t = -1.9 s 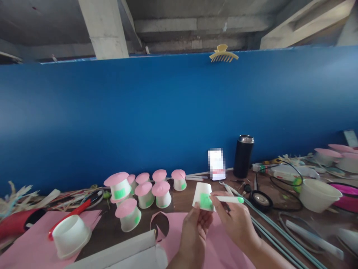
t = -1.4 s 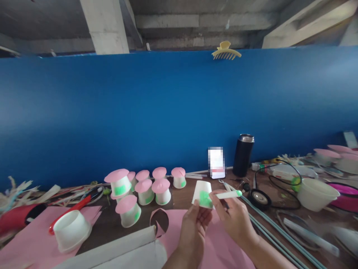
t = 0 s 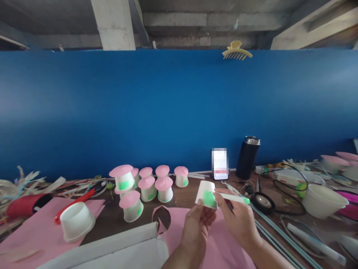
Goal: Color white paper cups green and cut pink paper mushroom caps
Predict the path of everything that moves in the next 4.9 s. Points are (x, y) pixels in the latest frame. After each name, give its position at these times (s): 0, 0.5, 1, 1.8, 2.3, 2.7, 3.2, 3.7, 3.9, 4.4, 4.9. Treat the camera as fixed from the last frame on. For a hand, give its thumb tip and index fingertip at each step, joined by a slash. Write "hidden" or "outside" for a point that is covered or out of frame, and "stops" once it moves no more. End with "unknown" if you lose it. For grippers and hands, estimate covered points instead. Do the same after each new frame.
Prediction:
white marker with green end: (233, 198) (233, 197) (235, 200) (227, 202) (240, 203) (236, 201) (234, 200) (234, 199) stops
left hand: (200, 199)/(207, 200) (201, 200)/(208, 200) (196, 198)/(201, 199) (197, 198)/(204, 199) (195, 198)/(199, 197) (196, 198)/(199, 197) (198, 199)/(202, 198) (198, 200)/(202, 201) stops
right hand: (218, 195)/(215, 192) (216, 196)/(215, 196) (218, 200)/(215, 198) (213, 203)/(211, 200) (222, 199)/(218, 196) (220, 198)/(216, 196) stops

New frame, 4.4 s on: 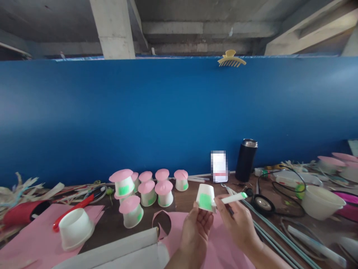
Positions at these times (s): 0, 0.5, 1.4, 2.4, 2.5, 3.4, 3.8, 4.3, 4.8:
white marker with green end: (232, 199) (233, 200) (230, 201) (235, 202) (235, 202) (234, 200) (233, 200) (239, 202) (237, 201)

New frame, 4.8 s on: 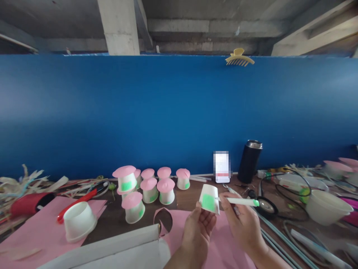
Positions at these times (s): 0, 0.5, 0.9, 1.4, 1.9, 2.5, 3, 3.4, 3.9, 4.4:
white marker with green end: (241, 202) (235, 201) (238, 200) (235, 199) (236, 200) (232, 199) (234, 201) stops
right hand: (223, 199)/(221, 197) (219, 203)/(218, 203) (222, 199)/(220, 199) (220, 201)/(220, 205) (219, 200)/(219, 201) (216, 203)/(218, 208) (218, 202)/(218, 204) (217, 202)/(216, 203) (217, 204)/(216, 204) (219, 201)/(217, 200)

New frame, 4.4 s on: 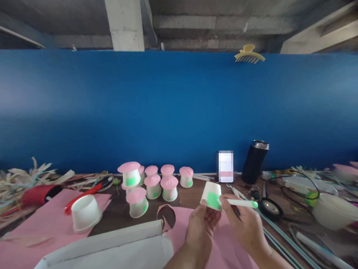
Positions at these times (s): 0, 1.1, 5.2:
right hand: (223, 200)/(221, 199) (224, 199)/(221, 197) (223, 204)/(217, 191)

